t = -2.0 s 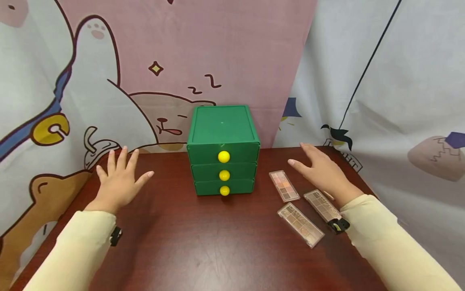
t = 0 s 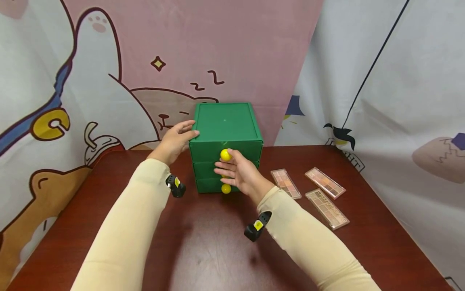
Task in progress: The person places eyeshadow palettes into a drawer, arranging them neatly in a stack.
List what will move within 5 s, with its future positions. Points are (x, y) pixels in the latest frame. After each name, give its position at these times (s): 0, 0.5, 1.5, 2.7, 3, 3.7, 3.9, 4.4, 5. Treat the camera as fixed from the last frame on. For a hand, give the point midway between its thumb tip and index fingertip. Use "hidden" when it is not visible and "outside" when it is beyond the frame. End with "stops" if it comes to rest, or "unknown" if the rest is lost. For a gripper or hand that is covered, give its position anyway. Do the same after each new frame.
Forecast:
green drawer with yellow knob: (226, 150) (226, 151) (228, 166) (229, 187) stops
right hand: (228, 155) (229, 155) (231, 178) (231, 205) (238, 213) (302, 190) (315, 187) (326, 196) (336, 213)

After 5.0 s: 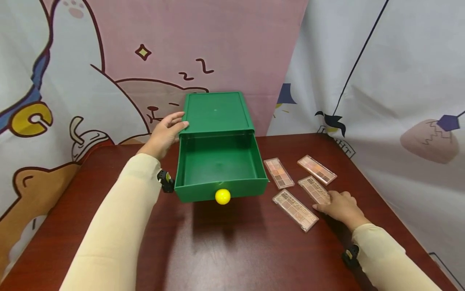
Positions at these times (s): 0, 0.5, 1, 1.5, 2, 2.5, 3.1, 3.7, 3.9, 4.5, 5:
brown-toned eyeshadow palette: (319, 195) (320, 191) (314, 159) (283, 114) (241, 117) (213, 140) (201, 149) (201, 158) (204, 160) (209, 166) (209, 166)
right hand: (328, 200) (331, 195) (325, 165) (295, 121) (257, 121) (228, 135) (213, 143) (211, 152) (210, 152) (240, 104) (287, 135)

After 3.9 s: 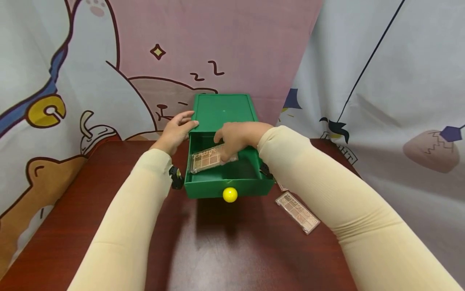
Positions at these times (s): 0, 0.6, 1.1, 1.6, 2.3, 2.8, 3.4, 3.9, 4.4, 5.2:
brown-toned eyeshadow palette: (298, 212) (298, 212) (298, 212) (298, 212) (296, 210) (297, 210) (300, 204) (303, 177) (296, 134) (234, 126)
right hand: (220, 151) (253, 106) (295, 138) (302, 175) (306, 210) (307, 217) (312, 209) (316, 183) (308, 141) (250, 128)

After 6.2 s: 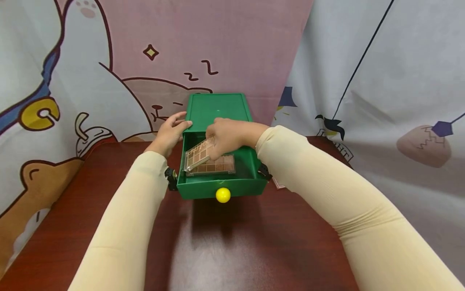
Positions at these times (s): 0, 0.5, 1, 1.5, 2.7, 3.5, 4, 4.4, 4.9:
brown-toned eyeshadow palette: (205, 151) (212, 163) stops
pink-toned eyeshadow palette: (278, 184) (278, 184) (278, 184) (278, 184) (278, 172) (277, 169) (283, 144) (284, 112) (252, 101)
right hand: (213, 147) (217, 141) (253, 108) (288, 127) (285, 176) (286, 172) (293, 149) (293, 120) (264, 108)

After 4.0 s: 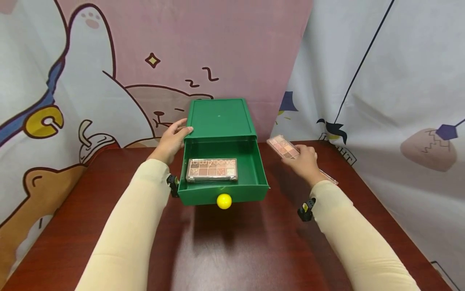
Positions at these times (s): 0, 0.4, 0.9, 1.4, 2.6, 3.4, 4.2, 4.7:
pink-toned eyeshadow palette: (284, 149) (284, 117) (252, 107) (220, 126) (207, 158) (213, 167) stops
right hand: (294, 153) (294, 124) (264, 113) (233, 129) (217, 152) (276, 124) (316, 161) (326, 175)

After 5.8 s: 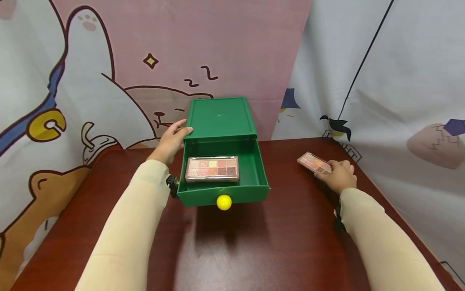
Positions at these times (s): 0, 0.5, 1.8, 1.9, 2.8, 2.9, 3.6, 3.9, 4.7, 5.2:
pink-toned eyeshadow palette: (317, 165) (306, 141) (221, 129) (216, 135) (207, 154) (208, 155) (212, 164) stops
right hand: (327, 168) (317, 144) (234, 129) (228, 134) (217, 152) (216, 151) (267, 129) (279, 158) (248, 215) (230, 209)

